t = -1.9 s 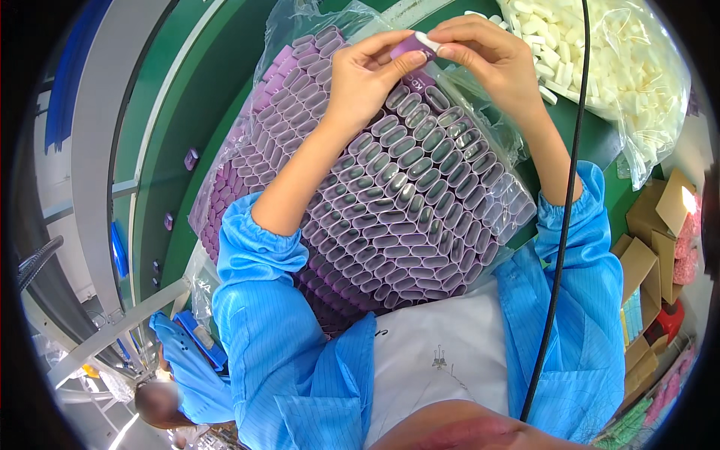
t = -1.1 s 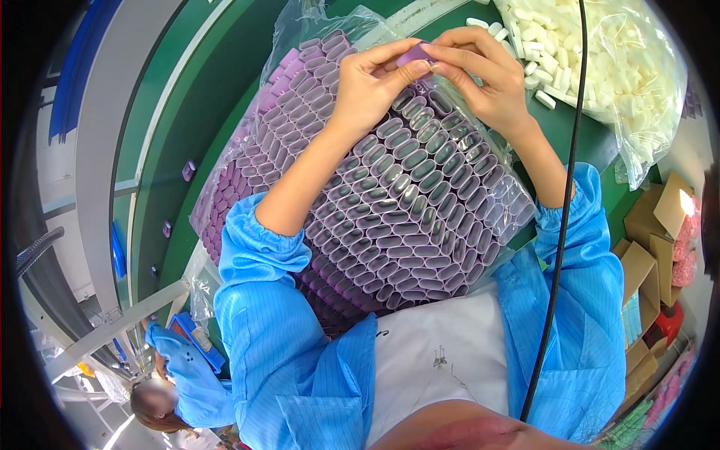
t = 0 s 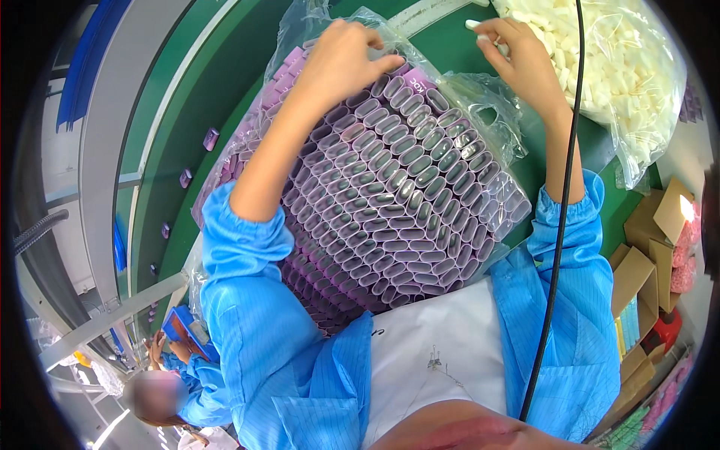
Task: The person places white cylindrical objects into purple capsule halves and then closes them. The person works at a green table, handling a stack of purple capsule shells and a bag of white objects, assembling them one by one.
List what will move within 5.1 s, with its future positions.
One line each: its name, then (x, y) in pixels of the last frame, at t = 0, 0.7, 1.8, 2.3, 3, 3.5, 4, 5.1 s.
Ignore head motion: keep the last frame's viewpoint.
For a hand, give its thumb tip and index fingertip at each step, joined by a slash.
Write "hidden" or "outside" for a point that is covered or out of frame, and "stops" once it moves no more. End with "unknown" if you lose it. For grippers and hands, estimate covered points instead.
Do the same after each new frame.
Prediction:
purple capsule shell: hidden (388, 25) (427, 56) (426, 54) (193, 102) (190, 125) (189, 168) (189, 168)
white oblong insert: (484, 40) (458, 38) (435, 52) (431, 49) hidden hidden hidden hidden
left hand: (387, 61)/(371, 49) (376, 32)/(363, 10) (425, 69)/(423, 42) (424, 66)/(425, 41) (190, 100)/(192, 93) (247, 87)/(244, 69) (389, 62)/(401, 25) (411, 91)/(407, 64)
right hand: (482, 47)/(483, 37) (457, 47)/(455, 30) (452, 61)/(451, 51) (445, 71)/(445, 52) (486, 32)/(486, 22) (542, 92)/(539, 83) (537, 94)/(532, 83) (425, 74)/(427, 62)

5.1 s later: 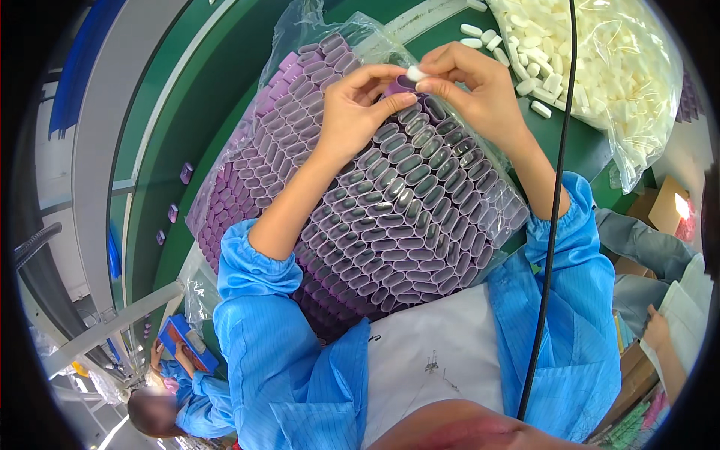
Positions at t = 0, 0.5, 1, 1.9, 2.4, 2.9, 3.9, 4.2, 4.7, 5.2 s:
purple capsule shell: (403, 87) (399, 92) (403, 97) (400, 98) (188, 131) (269, 137) (184, 146) (184, 156) (184, 176) (184, 176)
white oblong insert: (416, 74) (408, 82) (409, 85) hidden hidden (292, 118) hidden hidden hidden hidden
left hand: (409, 98)/(405, 70) (414, 100)/(409, 76) (411, 102)/(409, 77) (414, 105)/(415, 76) (203, 119)/(201, 107) (288, 135)/(286, 106) (183, 143)/(185, 135) (207, 108)/(197, 96) (405, 80)/(391, 62) (391, 70)/(387, 65)
right hand: (424, 80)/(426, 69) (422, 87)/(419, 78) (429, 94)/(419, 81) (422, 107)/(415, 88) (508, 34)/(502, 21) (403, 112)/(389, 92) (501, 85)/(510, 81) (497, 111)/(507, 104) (496, 98)/(500, 89) (491, 98)/(495, 86)

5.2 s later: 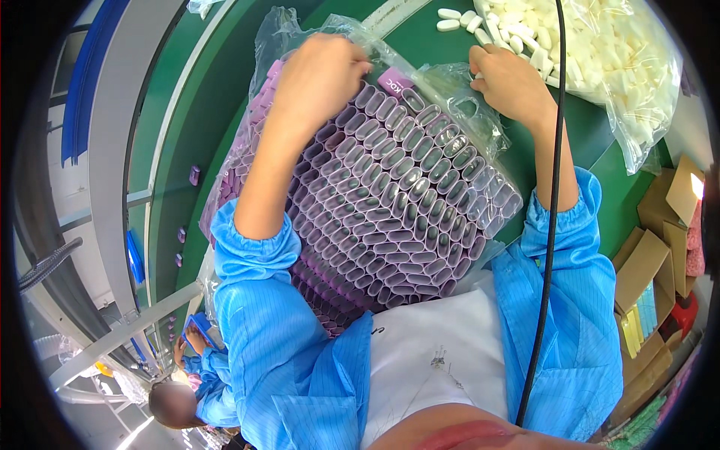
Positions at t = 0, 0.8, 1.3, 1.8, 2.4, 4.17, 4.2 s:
purple capsule shell: hidden (387, 100) (385, 114) (384, 118) (369, 128) (188, 220) (188, 220)
white oblong insert: hidden (443, 49) (395, 102) (390, 109) (388, 110) hidden hidden
left hand: (369, 66)/(365, 62) (394, 112)/(376, 92) (405, 112)/(390, 95) (401, 121)/(389, 98) (400, 124)/(390, 102) (391, 84)/(378, 60) (392, 85)/(378, 61)
right hand: (480, 81)/(483, 69) (446, 64)/(442, 47) (411, 106)/(410, 99) (411, 108)/(407, 100) (408, 123)/(387, 114) (401, 69)/(397, 56) (402, 69)/(398, 57)

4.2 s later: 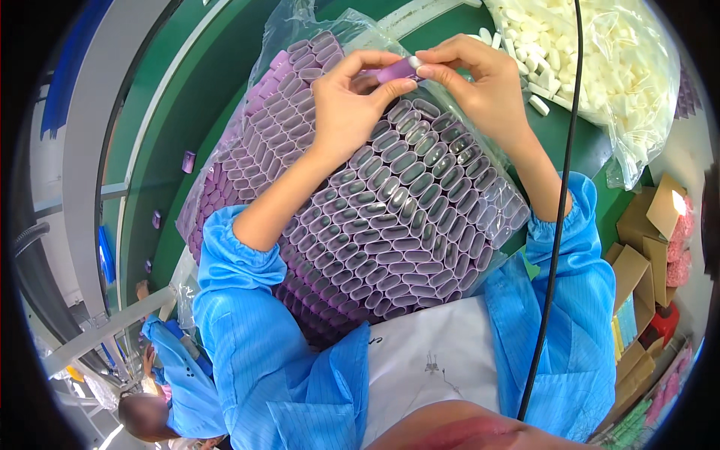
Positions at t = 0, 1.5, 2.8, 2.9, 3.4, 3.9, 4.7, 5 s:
purple capsule shell: (397, 72) (399, 86) (191, 157) stops
purple capsule shell: hidden hidden (376, 66) (380, 48) (419, 86) (412, 82) (414, 85) (420, 85)
white oblong insert: hidden hidden (466, 38) (464, 31) (424, 72) stops
left hand: (410, 86)/(398, 61) (410, 91)/(400, 63) (369, 74)/(361, 56) (383, 66)/(377, 45) (421, 98)/(414, 77) (421, 95)/(417, 71) (425, 97)/(419, 75) (425, 94)/(423, 74)
right hand: (424, 71)/(422, 59) (428, 87)/(420, 67) (464, 41)/(457, 27) (460, 38)/(454, 23) (438, 76)/(432, 67) (438, 80)/(433, 69) (435, 88)/(430, 72) (439, 86)/(441, 69)

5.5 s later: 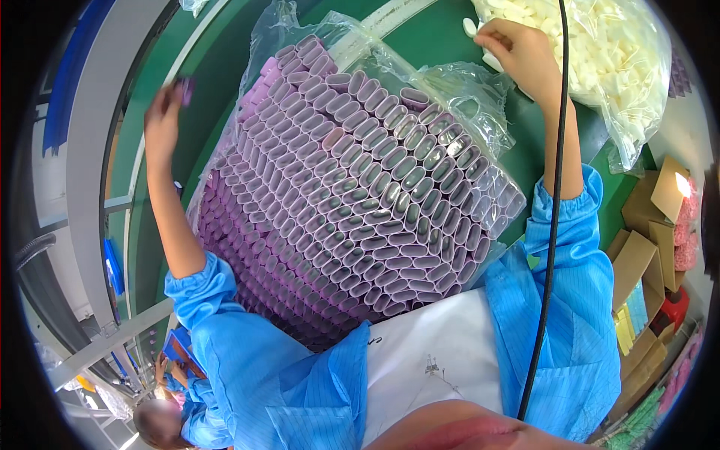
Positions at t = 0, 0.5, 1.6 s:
purple capsule shell: (186, 90) (197, 150) (197, 150)
white oblong insert: hidden (467, 46) (423, 59)
left hand: (182, 92)/(182, 85) (313, 88)/(308, 74) (405, 80)/(397, 51)
right hand: (483, 41)/(485, 35) (461, 48)/(475, 44) (424, 71)/(423, 53)

